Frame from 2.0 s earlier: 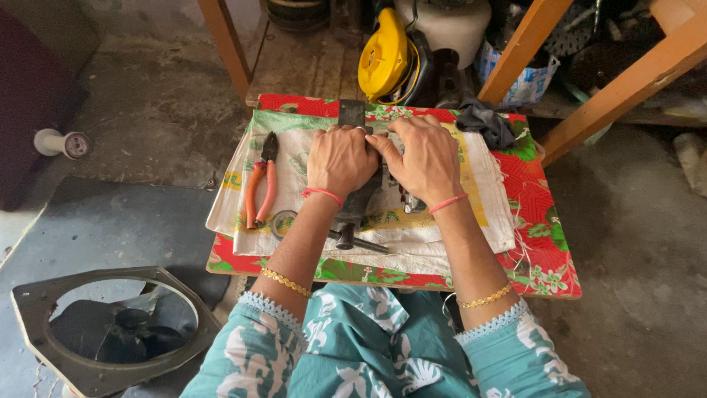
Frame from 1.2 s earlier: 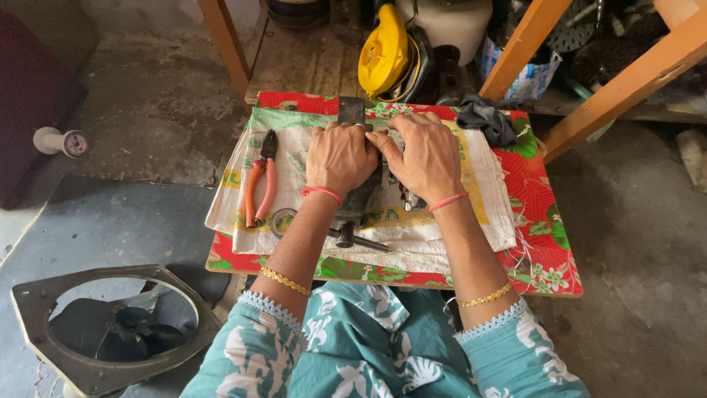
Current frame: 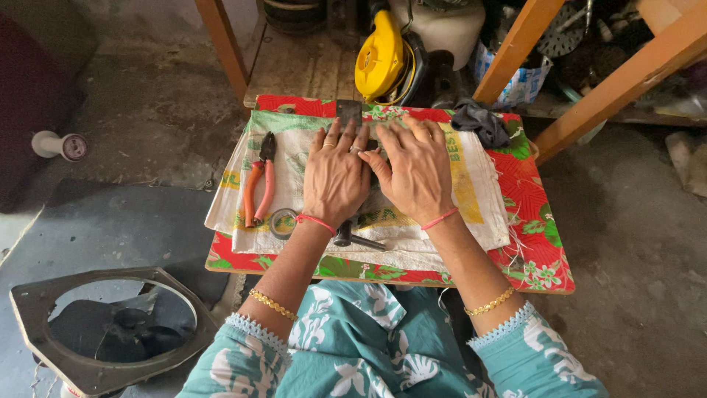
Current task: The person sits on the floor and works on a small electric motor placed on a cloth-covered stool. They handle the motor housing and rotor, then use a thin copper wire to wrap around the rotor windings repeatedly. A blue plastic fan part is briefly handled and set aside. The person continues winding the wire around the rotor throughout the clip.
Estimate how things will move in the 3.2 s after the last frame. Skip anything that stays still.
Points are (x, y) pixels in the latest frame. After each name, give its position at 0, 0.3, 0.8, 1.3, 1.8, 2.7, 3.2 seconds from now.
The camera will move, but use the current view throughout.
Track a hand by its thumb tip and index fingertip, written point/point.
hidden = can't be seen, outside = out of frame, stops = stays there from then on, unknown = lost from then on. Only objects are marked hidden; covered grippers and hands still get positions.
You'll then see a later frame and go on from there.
blue spool of copper wire: hidden hidden hidden (501, 336) (506, 340) (487, 225) (477, 233)
left hand: (369, 156)/(363, 121) (370, 157)/(363, 128) (366, 162)/(360, 136) (364, 161)/(358, 141) (363, 161)/(359, 141) (495, 299)/(488, 247) (492, 288)/(494, 284)
right hand: (361, 153)/(379, 119) (366, 156)/(381, 114) (370, 160)/(383, 146) (544, 195)/(547, 212) (511, 311)/(525, 325) (552, 210)/(534, 202) (543, 258)/(529, 254)

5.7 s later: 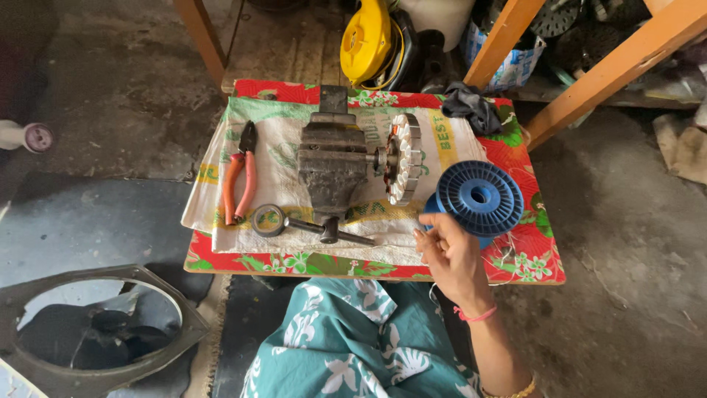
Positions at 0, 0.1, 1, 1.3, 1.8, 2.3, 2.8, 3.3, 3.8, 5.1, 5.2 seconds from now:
blue spool of copper wire: (473, 207) (473, 207) (473, 207) (473, 207) (473, 207) (473, 207) (469, 205) (453, 266) (247, 151) (254, 349) (254, 349)
thin copper wire strand: (423, 230) (420, 212) (561, 188) (155, 74) (194, 123) (336, 206) (354, 234) (240, 155) (33, 95) (351, 209) (344, 218)
right hand: (418, 233)/(422, 223) (419, 215)/(421, 205) (658, 133)/(630, 144) (622, 195)/(595, 198) (428, 368)/(426, 363) (483, 247)/(472, 224) (496, 206)/(512, 193) (493, 261)/(476, 238) (305, 173)/(294, 149) (287, 341)/(289, 333) (342, 336)/(340, 330)

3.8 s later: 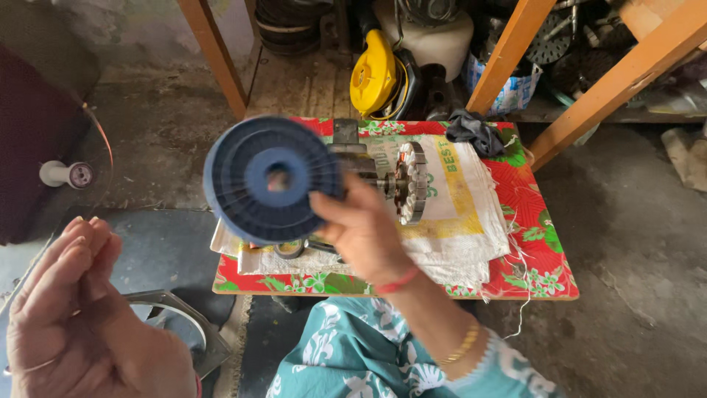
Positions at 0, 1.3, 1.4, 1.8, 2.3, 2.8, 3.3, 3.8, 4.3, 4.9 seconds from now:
blue spool of copper wire: (273, 180) (285, 349) (285, 349) (285, 349) (285, 349) (285, 349) (285, 349) (285, 349) hidden hidden
thin copper wire strand: (104, 142) (365, 230) (359, 238) (396, 265) (389, 218) (375, 209) (390, 240) (408, 242) (414, 160) (418, 155)
left hand: (94, 287)/(99, 261) (340, 246)/(344, 228) (334, 253)/(341, 237) (377, 292)/(386, 276) (401, 283)/(380, 239) (385, 234)/(383, 223) (346, 216)/(330, 194) (402, 236)/(399, 236) (391, 161)/(391, 155) (405, 160)/(405, 150)
right hand: (322, 198)/(311, 176) (306, 362)/(308, 355) (360, 354)/(358, 349) (458, 225)/(431, 220) (414, 243)/(414, 239) (407, 254)/(407, 247) (431, 256)/(428, 253) (411, 254)/(411, 246) (434, 168)/(434, 167) (431, 157)/(429, 151)

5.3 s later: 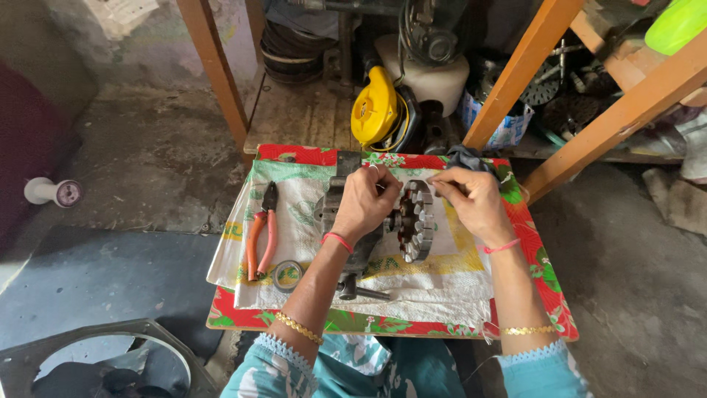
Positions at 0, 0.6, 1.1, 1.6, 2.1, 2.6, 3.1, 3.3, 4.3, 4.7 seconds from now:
thin copper wire strand: (418, 182) (417, 194) (383, 207) (384, 209) (391, 207) (395, 204) (394, 203) (394, 204) (395, 202) (397, 194)
left hand: (396, 186)/(392, 188) (382, 184)/(385, 183) (371, 208)/(369, 204) (376, 222)/(374, 215) (380, 213)/(386, 206) (381, 204)/(386, 205) (387, 195)/(389, 195) (390, 194)/(394, 195) (388, 200)/(389, 196) (392, 194)/(393, 193)
right hand: (434, 186)/(431, 182) (438, 213)/(435, 211) (444, 229)/(455, 212) (392, 205)/(397, 202) (404, 204)/(406, 198) (409, 211)/(418, 206) (400, 213)/(412, 212) (397, 216)/(405, 215) (410, 215)/(406, 208) (396, 214)/(401, 211)

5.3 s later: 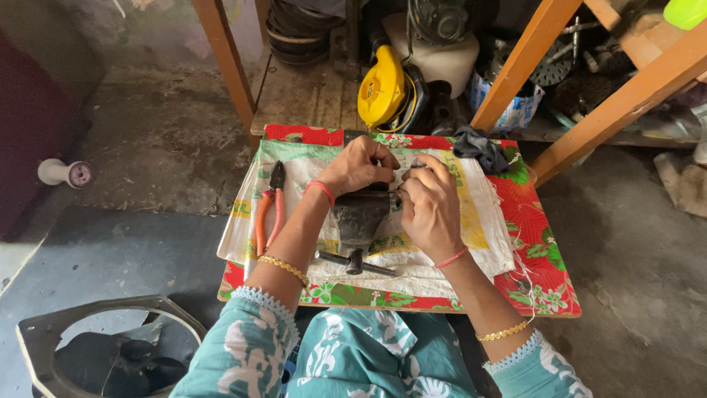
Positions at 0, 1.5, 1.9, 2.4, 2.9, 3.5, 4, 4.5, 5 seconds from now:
thin copper wire strand: (401, 170) (397, 171) (387, 157) (393, 156) (398, 159) (395, 159) (396, 167) (400, 173) (423, 176)
left hand: (391, 178)/(393, 173) (392, 189)/(390, 180) (394, 183)/(389, 158) (395, 179)/(386, 166) (394, 181)/(390, 168) (393, 178)/(389, 164) (393, 182)/(390, 174) stops
right hand: (408, 195)/(405, 190) (405, 168)/(406, 166) (398, 168)/(398, 165) (396, 164)/(402, 162) (399, 165)/(403, 165) (400, 166)/(401, 164) (403, 172)/(406, 171) (404, 160)/(407, 162) (471, 154)/(454, 164)

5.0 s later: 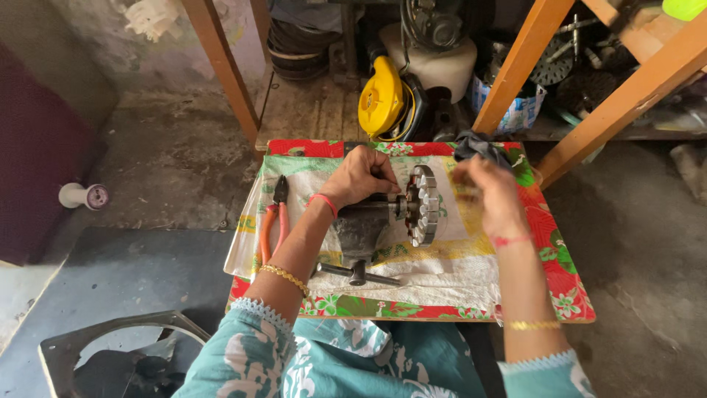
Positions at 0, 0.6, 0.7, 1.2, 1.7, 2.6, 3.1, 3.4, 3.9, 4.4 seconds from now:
dark metal bench vise: (360, 213) (360, 213) (360, 213) (360, 213) (360, 213) (359, 209) (361, 210) (360, 206) (355, 202) (355, 199)
round slotted motor rotor: (421, 206) (421, 206) (421, 206) (421, 206) (421, 206) (423, 211) (422, 223) (415, 226) (399, 231) (396, 226)
thin copper wire strand: (425, 182) (430, 192) (430, 196) (437, 225) hidden hidden hidden hidden hidden hidden
left hand: (395, 191)/(391, 185) (398, 192)/(391, 186) (397, 193)/(391, 186) (388, 173)/(374, 162) (392, 211)/(340, 179) (382, 245)/(324, 202) (371, 253)/(322, 195) (368, 245)/(321, 188) (355, 241)/(323, 176) (347, 252)/(320, 200)
right hand: (473, 159)/(456, 169) (458, 191)/(453, 194) (460, 196)/(455, 199) (440, 229)/(439, 224) (462, 149)/(421, 163) (346, 144)/(342, 129) (366, 160)/(372, 141) (372, 159)/(380, 140) (392, 164)/(402, 144) (420, 232)/(416, 228)

